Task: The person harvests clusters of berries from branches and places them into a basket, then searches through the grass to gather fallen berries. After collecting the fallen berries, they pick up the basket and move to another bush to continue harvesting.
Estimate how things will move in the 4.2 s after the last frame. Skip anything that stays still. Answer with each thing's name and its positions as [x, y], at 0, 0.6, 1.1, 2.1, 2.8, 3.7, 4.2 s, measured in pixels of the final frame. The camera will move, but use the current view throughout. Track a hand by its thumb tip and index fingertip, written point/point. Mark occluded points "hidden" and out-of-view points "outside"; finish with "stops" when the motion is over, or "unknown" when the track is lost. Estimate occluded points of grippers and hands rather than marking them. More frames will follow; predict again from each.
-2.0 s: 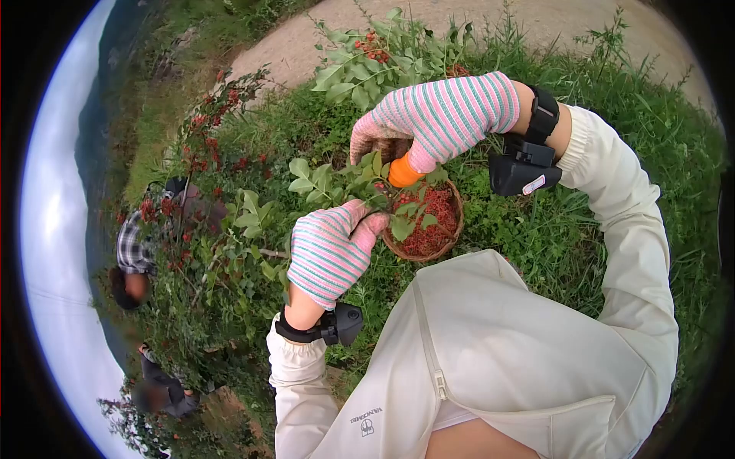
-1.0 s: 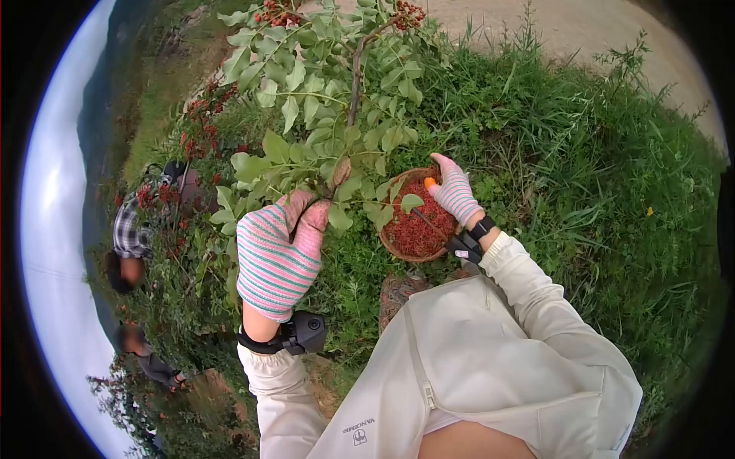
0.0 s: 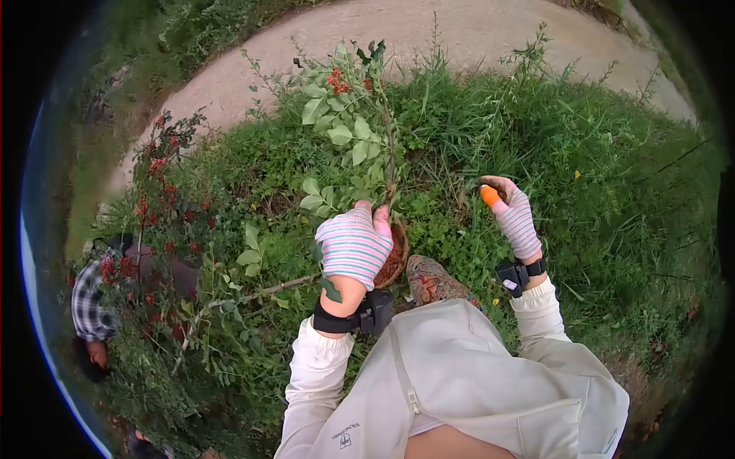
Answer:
leafy pepper branch: [377, 151] [417, 176] [385, 151] [406, 171] [444, 136] [487, 150] [471, 155]
loose red berry cluster: [336, 80] [373, 96] [328, 93] [346, 100] [388, 152] [431, 204] [415, 220]
dense red berry cluster: [369, 84] [443, 105] hidden hidden [479, 77] [518, 87] [496, 78]
left hand: [382, 208]/[366, 211] [423, 255]/[401, 272] [431, 254]/[412, 272] [416, 291]/[397, 285] [440, 165]/[432, 176] [465, 231]/[459, 232] [449, 242]/[449, 244]
right hand: [494, 199]/[486, 179] [392, 23]/[368, 16] [401, 56]/[314, 49] [463, 121]/[422, 106] [449, 83]/[413, 110] [436, 170]/[374, 206] [416, 195]/[373, 218]

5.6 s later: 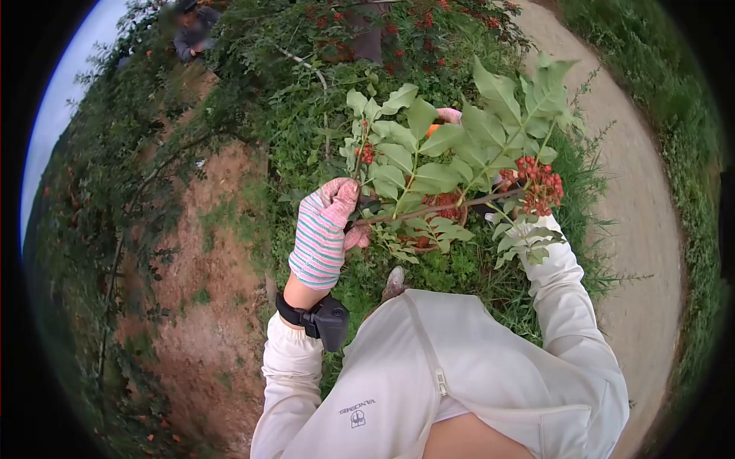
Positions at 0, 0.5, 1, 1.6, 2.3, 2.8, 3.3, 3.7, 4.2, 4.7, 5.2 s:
leafy pepper branch: [442, 178] [459, 222] [442, 206] [446, 206] [461, 202] [477, 200] [472, 172] [470, 160] [482, 171] [480, 178] [476, 178]
loose red berry cluster: [365, 153] [393, 173] [379, 167] [380, 175] [392, 167] [415, 176] hidden hidden hidden hidden hidden
dense red berry cluster: [536, 186] [555, 255] [541, 223] [544, 229] [555, 231] [555, 222] [532, 178] [532, 164] [548, 185] [549, 188] [540, 186]
left hand: [353, 183]/[362, 197] [378, 208]/[387, 215] [364, 194]/[374, 214] [362, 194]/[368, 220] [373, 191]/[377, 214] [401, 188]/[405, 206] [413, 167]/[419, 179] [414, 166]/[414, 182] [419, 171]/[423, 186] [417, 171]/[420, 185] [415, 176]/[417, 191]
right hand: [446, 152]/[425, 120] [428, 176]/[398, 146] [420, 172]/[389, 153] [404, 169]/[371, 161] [412, 148]/[380, 151] [425, 165]/[406, 153] [437, 160]/[423, 148] [447, 147]/[437, 133] [456, 135]/[434, 119] [437, 121]/[425, 130] [468, 128]/[476, 105]

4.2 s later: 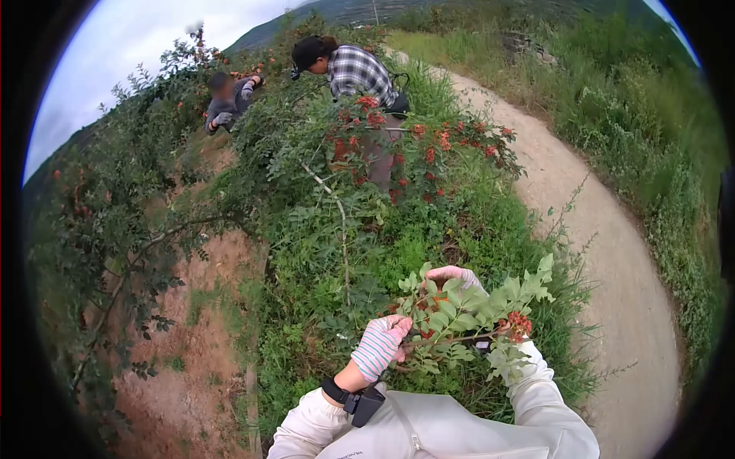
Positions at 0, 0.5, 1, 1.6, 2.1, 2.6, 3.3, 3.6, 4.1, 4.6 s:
leafy pepper branch: [462, 319] [459, 326] [456, 323] [468, 325] [486, 347] [490, 342] [471, 309] [457, 306] [456, 306] [477, 314]
dense red berry cluster: [516, 327] [516, 330] [509, 328] [513, 330] [524, 353] [528, 352] [510, 308] [496, 302] [500, 305] [513, 308]
left hand: [411, 319]/[413, 329] [409, 320]/[410, 329] [407, 321]/[408, 332] [413, 323]/[410, 331] [428, 333]/[425, 339] [438, 328]/[434, 331] [422, 313]/[423, 317] [413, 313]/[412, 319] [412, 311]/[406, 313] [415, 317]/[413, 319]
right hand: [444, 288]/[427, 273] [429, 279]/[419, 286] [456, 275]/[465, 254] [532, 314]/[518, 299] [519, 367]/[535, 355] [527, 367]/[541, 338] [520, 314]/[533, 300] [486, 320]/[497, 304] [510, 318]/[508, 291] [526, 326]/[529, 304]

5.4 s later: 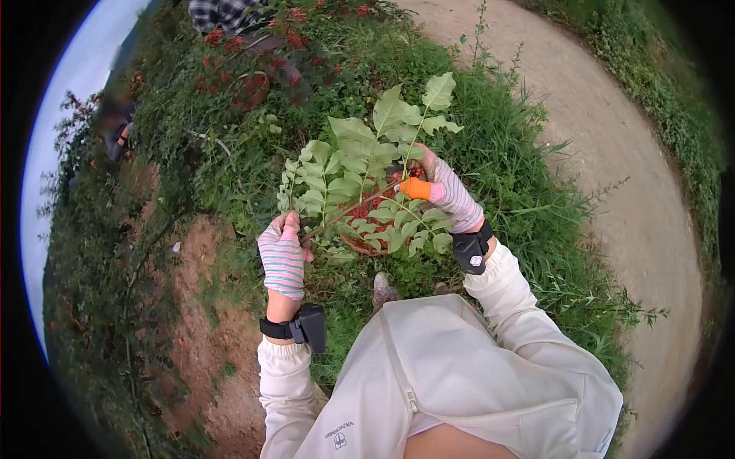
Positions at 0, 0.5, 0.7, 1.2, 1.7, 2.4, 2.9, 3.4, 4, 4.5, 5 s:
leafy pepper branch: [362, 189] [377, 188] [378, 182] [385, 265] hidden hidden hidden hidden hidden hidden hidden
dense red berry cluster: [411, 173] [427, 173] [454, 161] hidden hidden hidden hidden hidden hidden hidden hidden
left hand: [289, 212]/[300, 217] [313, 202]/[323, 208] [318, 204]/[325, 213] [342, 285]/[341, 290] [335, 323]/[329, 319] [355, 350]/[349, 347] [470, 213]/[472, 201] [492, 214]/[494, 209] [483, 230]/[487, 221] [506, 200]/[506, 194] [503, 208]/[503, 198]
right hand: [400, 187]/[394, 144] [421, 198]/[418, 166] [449, 170]/[452, 146] [479, 206]/[477, 201] [522, 285]/[519, 284] [470, 170]/[468, 161] [485, 216]/[490, 204] [496, 169]/[493, 160] [515, 216]/[515, 204] [516, 193]/[515, 192] [504, 180]/[505, 175]

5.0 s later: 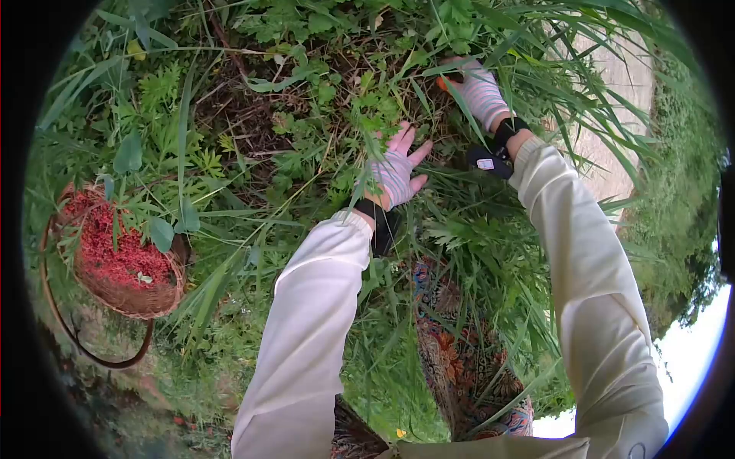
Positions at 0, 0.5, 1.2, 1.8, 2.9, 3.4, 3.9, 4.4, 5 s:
small bunch of red berries with stalks: hidden hidden hidden hidden hidden hidden [367, 351] [200, 420] hidden
right hand: [442, 80]/[446, 61] [436, 79]/[443, 61] [422, 79]/[433, 69] [429, 84]/[442, 78] [430, 86]/[425, 71] [468, 101]/[456, 83] [487, 385]/[380, 311] [219, 458]/[202, 393] [255, 416]/[258, 368]

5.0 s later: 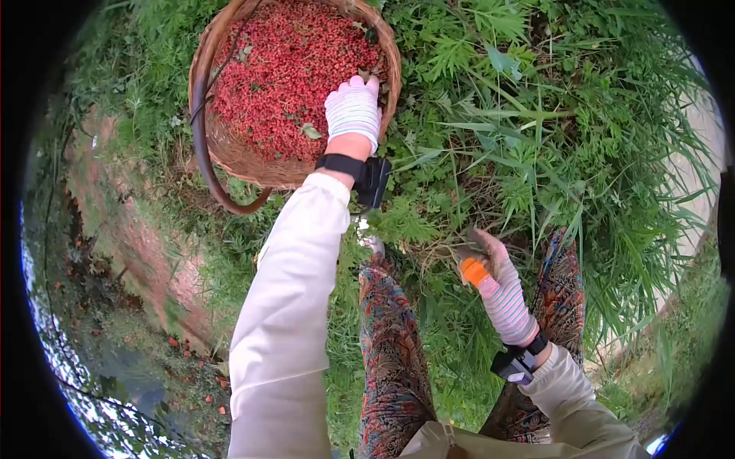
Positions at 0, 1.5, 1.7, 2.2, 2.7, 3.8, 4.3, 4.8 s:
pale green leaf: [310, 131] [310, 131] [310, 131] [300, 134] hidden [360, 275] [253, 421] hidden
wilted leaf scraps: hidden [351, 81] [378, 86] [378, 86] [378, 86] [378, 86] [378, 86] hidden
left hand: [372, 104]/[370, 89] [306, 125]/[285, 103] [292, 166]/[279, 158] [287, 129]/[286, 129] [331, 158]/[314, 160] [349, 255]/[356, 248] [209, 419]/[226, 392] [328, 419]/[259, 348]
right hand: [482, 275]/[480, 232] [486, 259]/[459, 242] [493, 253]/[467, 237] [497, 259]/[469, 244] [495, 254]/[467, 243] [391, 265]/[378, 186] [167, 406]/[169, 330] [165, 275]/[153, 240]

